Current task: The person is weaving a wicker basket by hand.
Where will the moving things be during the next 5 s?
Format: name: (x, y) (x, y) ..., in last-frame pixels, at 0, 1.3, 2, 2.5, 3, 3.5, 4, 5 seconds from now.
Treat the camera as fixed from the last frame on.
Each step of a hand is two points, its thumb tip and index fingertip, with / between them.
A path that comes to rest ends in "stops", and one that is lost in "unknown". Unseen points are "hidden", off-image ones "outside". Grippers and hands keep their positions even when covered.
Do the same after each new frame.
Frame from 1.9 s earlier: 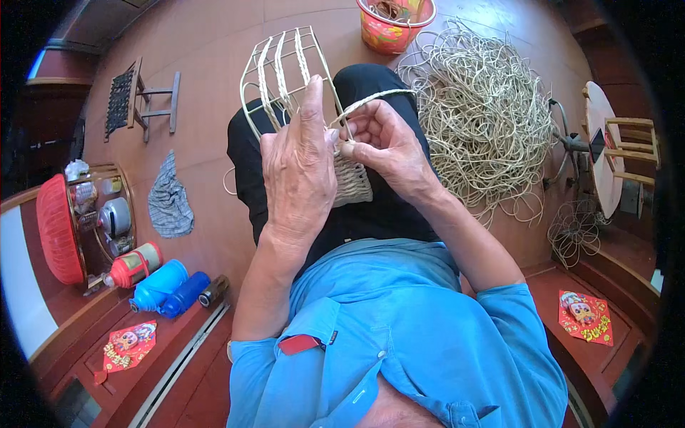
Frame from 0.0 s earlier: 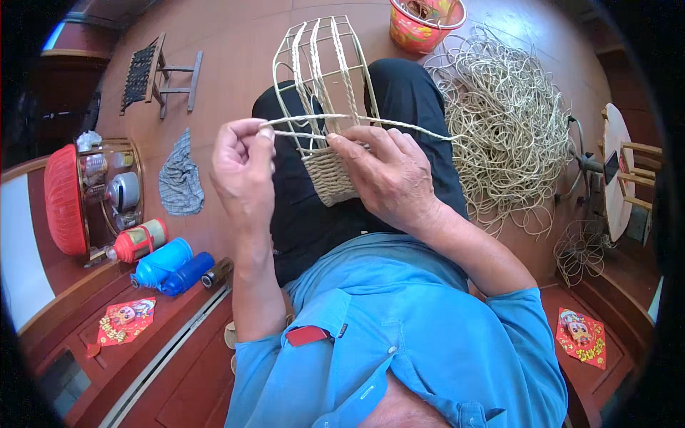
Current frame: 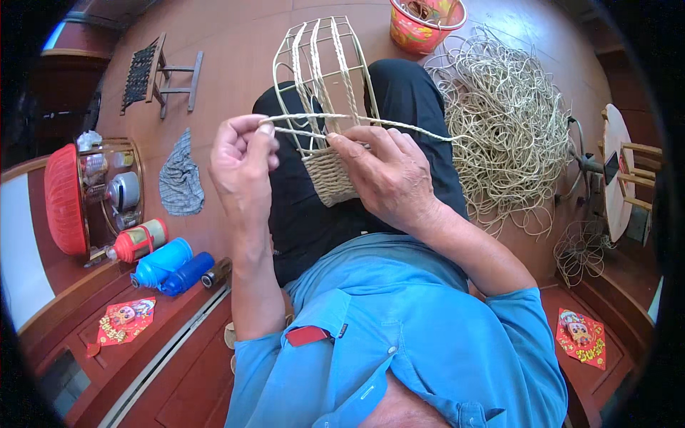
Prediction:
long wicker weaving strand: (305, 117) (306, 130) (298, 131) (314, 129) (295, 134) (275, 140) (262, 140) (256, 157)
left hand: (268, 123)/(266, 121) (276, 158)/(265, 138) (257, 150)/(253, 133) (275, 144)/(270, 102) (260, 146)/(248, 107) (232, 148)/(230, 132) (215, 158)/(219, 140) (189, 171)/(177, 138)
right hand: (354, 164)/(336, 138) (340, 168)/(333, 152) (337, 171)/(331, 152) (341, 169)/(330, 146) (342, 169)/(331, 147) (336, 171)/(327, 149) (339, 169)/(331, 148) (343, 169)/(334, 149)

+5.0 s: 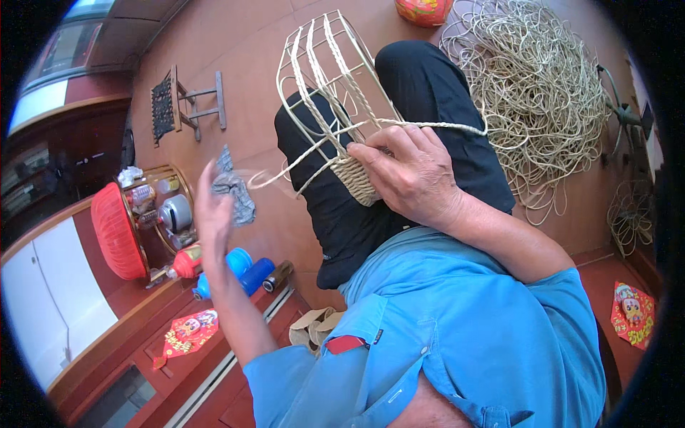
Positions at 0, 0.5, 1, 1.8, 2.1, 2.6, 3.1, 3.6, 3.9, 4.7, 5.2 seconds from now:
long wicker weaving strand: (289, 168) (260, 166) (326, 130) (309, 142) (252, 182) (291, 148) (281, 179) (292, 206) (261, 203) stops
left hand: (226, 195)/(207, 168) (185, 225)/(186, 221) (271, 166)/(273, 159) (265, 166)/(267, 166) (183, 233)/(182, 233) (249, 173)/(252, 169) (231, 194)/(230, 186) (253, 175)/(256, 162) (334, 161)/(347, 147) (330, 166)/(338, 163) (328, 166)/(338, 161)
right hand: (370, 169)/(356, 151) (357, 177)/(347, 161) (357, 173)/(344, 156) (366, 171)/(351, 155) (363, 172)/(350, 157) (375, 162)/(358, 147) (370, 157)/(360, 147) (372, 156)/(363, 144) (365, 154)/(351, 140) (353, 163)/(342, 152) (346, 162)/(350, 157)

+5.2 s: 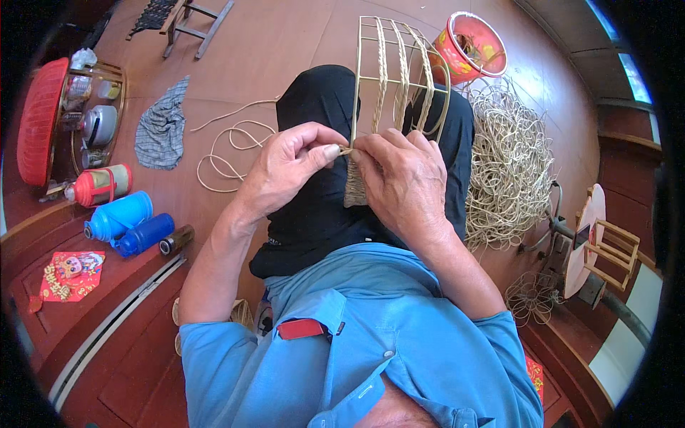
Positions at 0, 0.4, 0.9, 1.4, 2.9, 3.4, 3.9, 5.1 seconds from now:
partly woven wicker basket: (394, 112) (392, 114) (395, 116) (397, 114) (402, 113) (410, 131) stops
long wicker weaving strand: (238, 148) (236, 151) (239, 157) (238, 160) (247, 155) (310, 186) (330, 284) (350, 287)
left hand: (336, 149)/(342, 150) (331, 145)/(329, 144) (340, 145)/(349, 143) (347, 144)/(360, 140) (366, 162)/(358, 150) (135, 145)/(146, 138) (89, 186)/(95, 187) (335, 138)/(338, 134)
right hand: (360, 155)/(362, 152) (358, 154)/(361, 152) (358, 153)/(363, 152) (382, 151)/(375, 127) (412, 143)/(402, 141) (606, 230)/(605, 224) (542, 331)/(545, 325) (465, 175)/(464, 163)

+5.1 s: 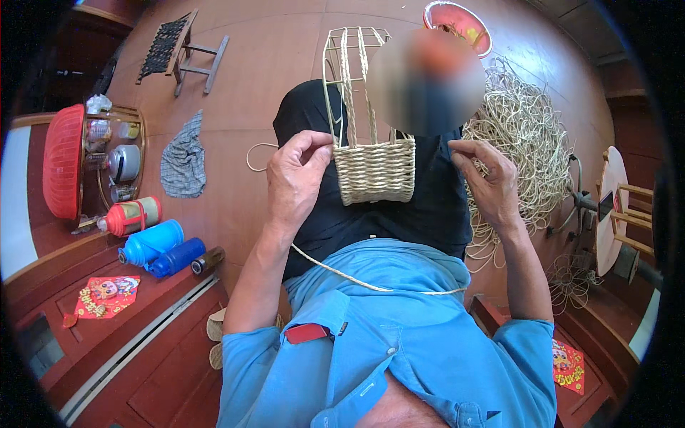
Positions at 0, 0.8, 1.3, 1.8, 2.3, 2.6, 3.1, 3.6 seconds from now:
long wicker weaving strand: (359, 281) (346, 275) (347, 275) (345, 275) (387, 121) (418, 83) (359, 72) (354, 58)
left hand: (327, 145)/(331, 141) (335, 139)/(328, 115) (335, 139)/(327, 115) (345, 147)/(341, 139) (354, 151)/(353, 146) (356, 150)/(355, 144) (362, 132)/(359, 127) (359, 144)/(364, 133)
right hand: (458, 157)/(454, 146) (365, 147)/(360, 132) (350, 146)/(355, 136) (386, 147)/(389, 140) (422, 121)/(429, 122) (455, 40)/(458, 31) (431, 85)/(437, 41) (383, 123)/(374, 60)

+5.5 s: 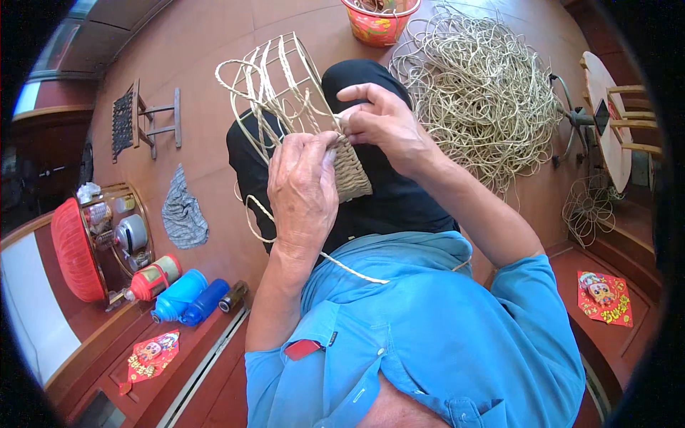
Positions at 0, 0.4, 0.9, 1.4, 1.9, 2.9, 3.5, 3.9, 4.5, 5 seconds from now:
long wicker weaving strand: (268, 102) (346, 103) (482, 114) (392, 152) (493, 99) (405, 119) (459, 104) (394, 130) (377, 100) (376, 106)
left hand: (327, 154)/(331, 137) (349, 145)/(351, 124) (376, 134)/(369, 136) (363, 151)/(367, 138) (364, 154)/(366, 148) (361, 152)/(362, 145) (366, 146)/(366, 140) (337, 134)/(333, 131) (327, 132)/(320, 128) (331, 142)/(329, 135)
right hand: (342, 123)/(335, 102) (382, 97)/(371, 83) (540, 104)/(541, 103) (378, 128)/(362, 107) (590, 78)/(586, 63) (485, 69)/(479, 57) (560, 91)/(561, 89) (557, 117)/(554, 114) (352, 128)/(335, 114) (342, 120)/(328, 107)

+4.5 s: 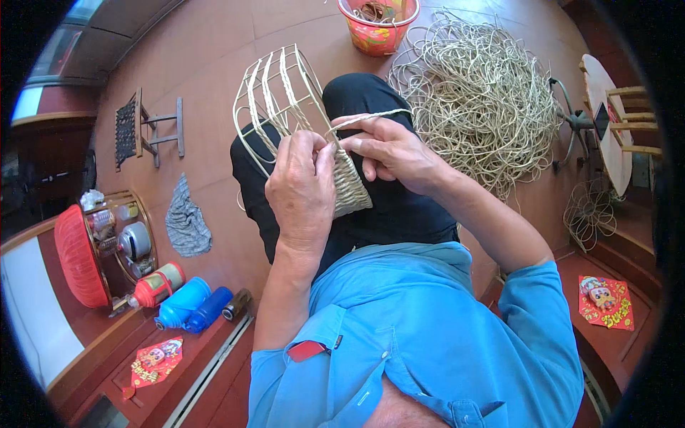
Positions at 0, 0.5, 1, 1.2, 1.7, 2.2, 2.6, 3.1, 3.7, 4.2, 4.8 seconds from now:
long wicker weaving strand: (375, 116) (374, 122) (387, 106) (433, 119) (400, 134) (416, 112) (455, 142) (357, 128) (361, 97) (364, 108) (361, 104)
left hand: (326, 148)/(319, 145) (329, 159)/(328, 152) (368, 142)/(359, 141) (361, 143)/(351, 143) (330, 150)/(321, 154) (320, 153)/(311, 160) (324, 151)/(314, 158) (319, 153)/(309, 159) (320, 150)/(310, 156) (319, 128)/(312, 126) (326, 140)/(301, 100)
right hand: (350, 143)/(334, 129) (340, 136)/(326, 122) (422, 100)/(430, 94) (493, 104)/(501, 106) (542, 138)/(545, 122) (473, 108)/(477, 109) (596, 182)/(603, 185) (384, 137)/(380, 129) (380, 177)/(362, 153) (343, 176)/(330, 141) (341, 173)/(338, 157)

